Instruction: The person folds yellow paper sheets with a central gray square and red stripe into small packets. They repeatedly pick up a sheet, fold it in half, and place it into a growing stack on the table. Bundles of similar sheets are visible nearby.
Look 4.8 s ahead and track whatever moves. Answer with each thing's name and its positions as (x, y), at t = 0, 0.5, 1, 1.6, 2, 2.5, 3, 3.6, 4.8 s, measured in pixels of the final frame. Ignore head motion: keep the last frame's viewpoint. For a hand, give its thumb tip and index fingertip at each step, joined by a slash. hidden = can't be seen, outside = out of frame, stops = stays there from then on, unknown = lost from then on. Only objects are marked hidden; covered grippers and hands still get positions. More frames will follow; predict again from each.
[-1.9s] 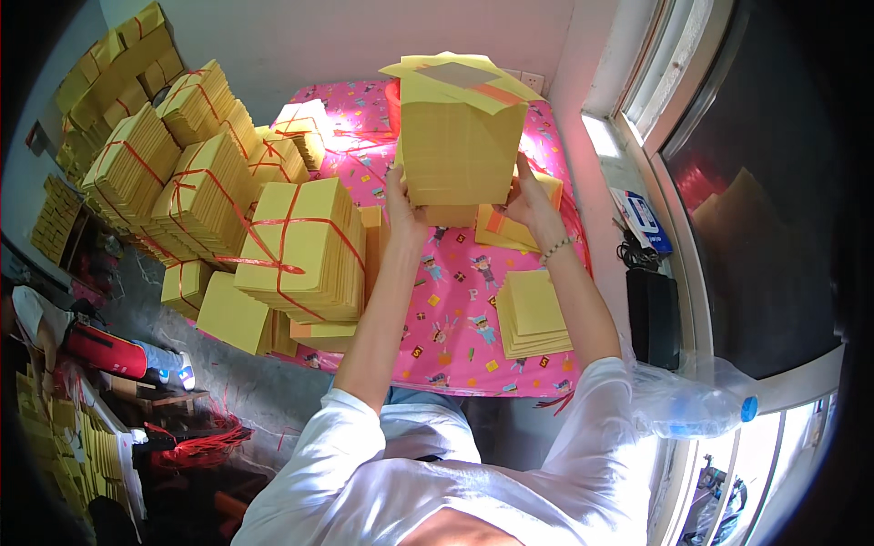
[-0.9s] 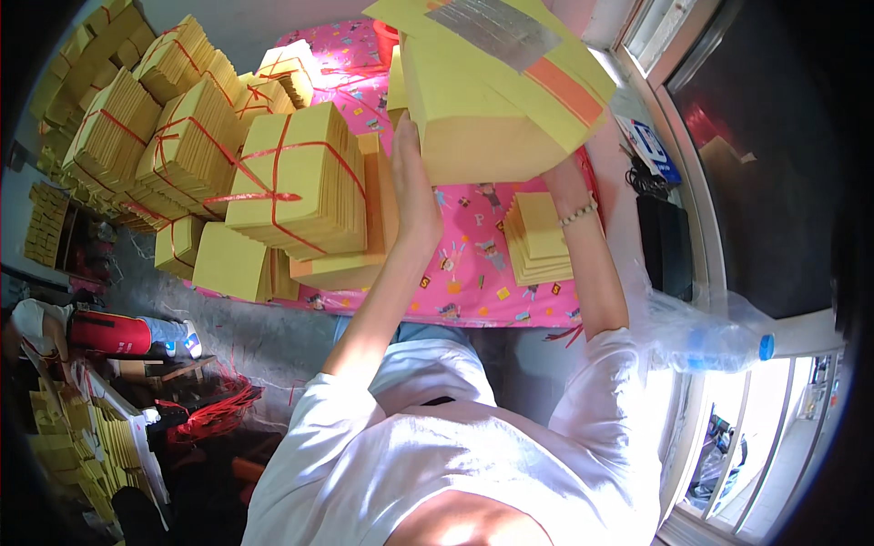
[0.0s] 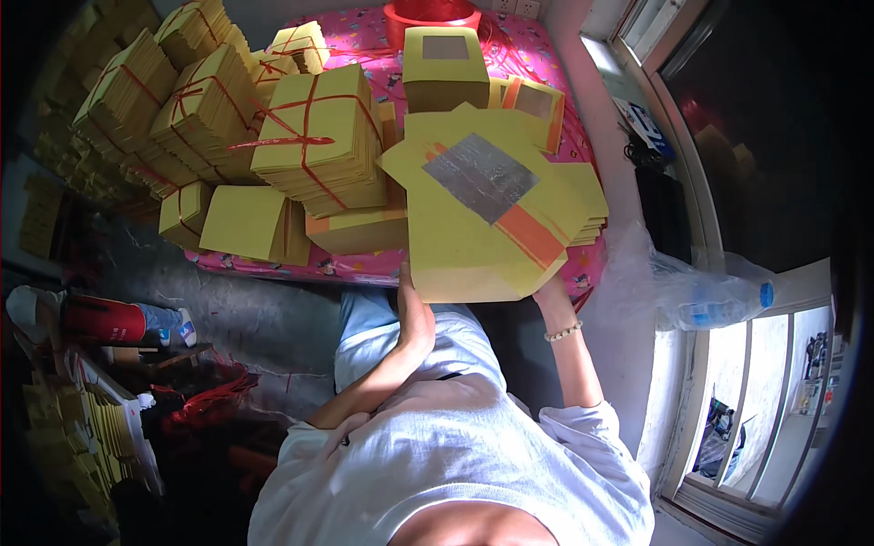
tall stack of yellow sheets with gray square and red stripe: (481, 216) (479, 221) (474, 226) (479, 202) (471, 174) (474, 220) stops
bundle of folded yellow packets tied with red ribbon: (320, 139) (320, 139) (320, 139) (320, 139) (320, 139) (320, 139) (318, 141) (320, 127) (455, 101)
thin bunch of yellow sheets with gray square and red stripe: (488, 188) (489, 206) (489, 209) (485, 188) (479, 155) (515, 200) stops
left hand: (398, 269)/(415, 249) (402, 280)/(414, 265) (459, 331)/(408, 283) (472, 305)/(482, 276) (464, 264)/(472, 227) (289, 180)/(249, 150) (233, 130)/(284, 125) (256, 100)/(283, 89) (440, 210)/(377, 66)
right hand: (533, 237)/(522, 226) (530, 261)/(528, 250) (529, 298)/(508, 294) (518, 281)/(488, 280) (511, 249)/(483, 247) (494, 260)/(474, 264) (359, 104)/(352, 121) (341, 83)/(333, 98) (462, 206)/(466, 140)

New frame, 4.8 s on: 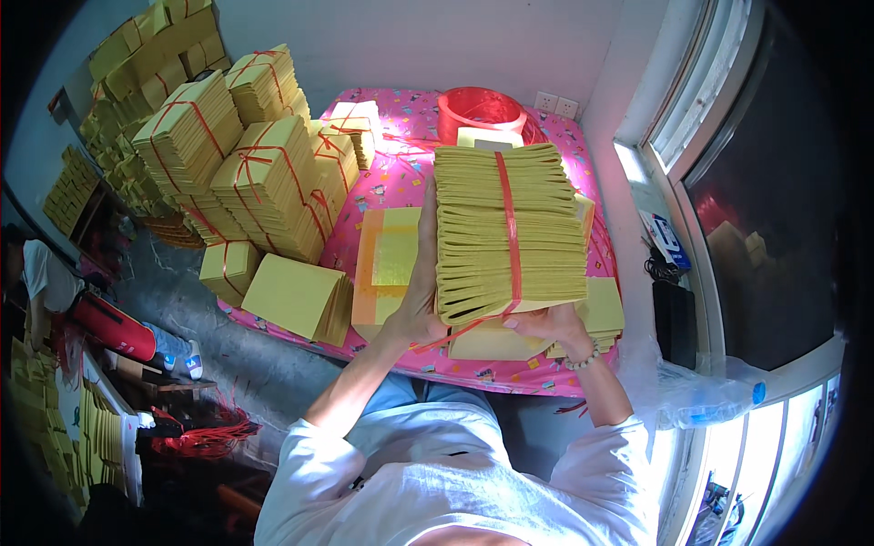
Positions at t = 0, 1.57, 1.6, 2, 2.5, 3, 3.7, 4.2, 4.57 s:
bundle of folded yellow packets tied with red ribbon: (509, 232) (527, 238) (528, 236) (517, 239) stops
left hand: (489, 335)/(453, 199) (516, 289)/(471, 214) (514, 283)/(473, 212) (447, 208)/(463, 179) (535, 284)/(549, 221) (531, 275)/(543, 237) (539, 284)/(545, 245) stops
right hand: (502, 325)/(511, 264) (571, 211)/(557, 191) (573, 210)/(558, 192) (560, 261)/(592, 221) (555, 264)/(558, 233) (550, 273)/(556, 250) (547, 269)/(562, 245) (546, 273)/(557, 254) (544, 280)/(558, 256)

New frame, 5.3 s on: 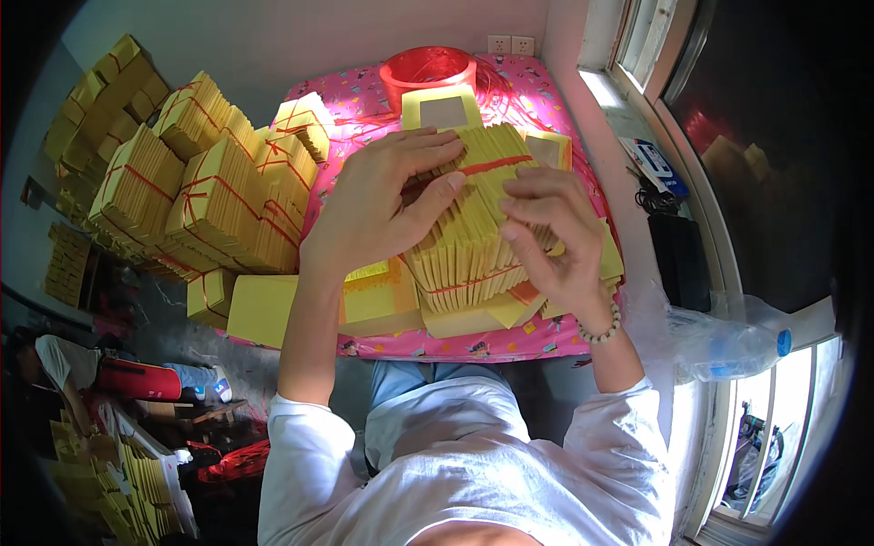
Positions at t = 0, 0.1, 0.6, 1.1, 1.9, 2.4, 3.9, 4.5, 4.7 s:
bundle of folded yellow packets tied with red ribbon: (471, 218) (474, 214) (477, 212) (468, 218) (308, 166) (296, 117) (276, 119) stops
thin bunch of yellow sheets with gray square and red stripe: (516, 302) (516, 302) (516, 302) (516, 302) (516, 302) (516, 302) (516, 302) (516, 302) (473, 238)
left hand: (453, 179)/(460, 146) (464, 182)/(466, 147) (452, 185)/(458, 150) (410, 265)/(337, 183) (279, 186)/(304, 153) (263, 133)/(289, 119) (258, 108)/(253, 124) (367, 150)/(343, 140) (405, 208)/(381, 179)
right hand: (502, 228)/(511, 207) (510, 219)/(517, 199) (501, 244)/(509, 219) (538, 256)/(554, 193) (370, 167)/(391, 66) (388, 77)/(377, 81) (622, 262)/(628, 240) (566, 242)/(567, 223) (565, 241)/(567, 224)

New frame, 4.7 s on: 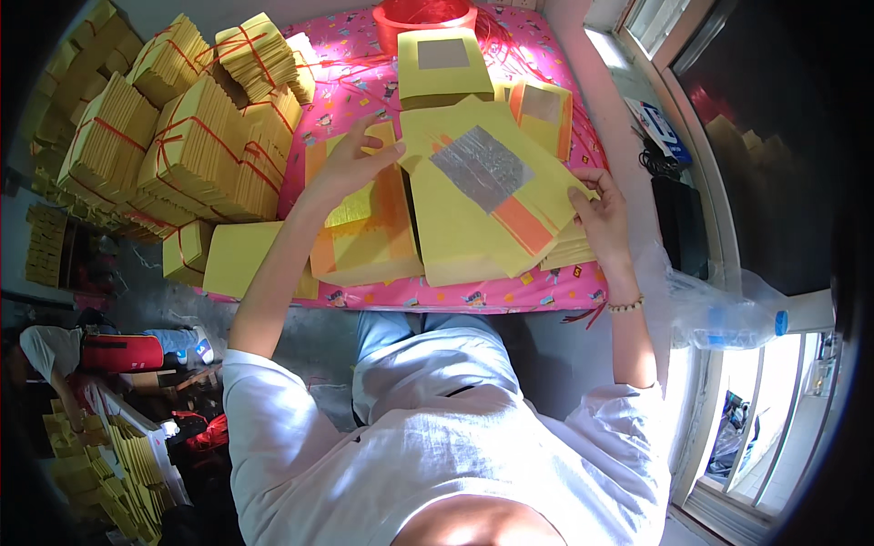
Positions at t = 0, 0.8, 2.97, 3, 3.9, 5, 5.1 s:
thin bunch of yellow sheets with gray square and red stripe: (486, 177) (469, 165) (475, 177) (475, 177) (483, 141) (471, 139) (473, 149)
left hand: (401, 146)/(374, 117) (405, 120)/(390, 93) (472, 183)/(468, 150) (476, 206)/(473, 170) (431, 194)/(449, 164) (404, 155)/(392, 118) (421, 153)/(419, 107)
right hand: (571, 192)/(573, 174) (544, 208)/(553, 184) (511, 256)/(520, 222) (512, 255)/(520, 222) (572, 160)/(573, 121) (580, 122)/(558, 106) (563, 112)/(535, 98)

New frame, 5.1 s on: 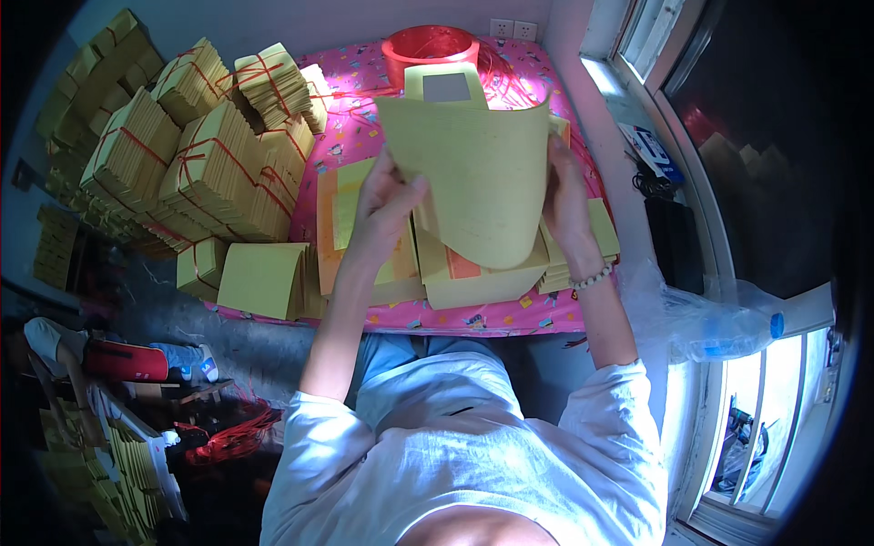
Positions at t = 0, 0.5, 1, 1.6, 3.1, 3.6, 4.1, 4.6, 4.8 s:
thin bunch of yellow sheets with gray square and red stripe: (471, 177) (501, 184) (509, 181) (501, 185) (499, 180) (506, 203) (491, 219) (455, 243) (445, 245)
left hand: (422, 180)/(421, 139) (472, 190)/(468, 153) (489, 194)/(467, 150) (477, 200)/(468, 161) (477, 169)/(468, 156) (475, 191)/(470, 165) (459, 203)/(456, 191) (421, 221)/(425, 205) (409, 228)/(411, 211)
right hand: (552, 140)/(528, 128) (503, 176)/(497, 152) (514, 199)/(524, 162) (501, 214)/(508, 171) (501, 178)/(501, 159) (508, 215)/(511, 186) (517, 190)/(510, 175) (492, 207)/(487, 207) (474, 230)/(469, 224)

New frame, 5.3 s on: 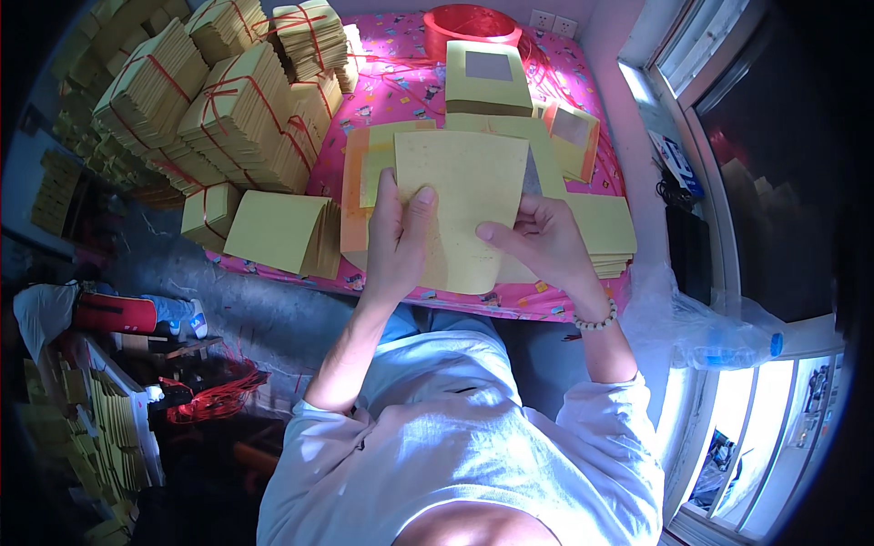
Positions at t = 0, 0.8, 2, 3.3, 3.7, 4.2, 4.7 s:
thin bunch of yellow sheets with gray square and red stripe: (459, 207) (400, 192) (456, 222) (602, 227) (603, 228) (606, 219) (606, 219)
left hand: (429, 188)/(429, 173) (392, 181)/(380, 167) (413, 198)/(417, 172) (493, 208)/(494, 186) (493, 219)/(495, 196) (483, 256)/(490, 212) (479, 254)/(475, 237)
right hand: (486, 224)/(480, 211) (477, 236)/(475, 233) (491, 237)/(491, 236) (620, 238)/(622, 238) (621, 247)/(633, 240) (614, 234)/(618, 227) (542, 256)/(549, 230)

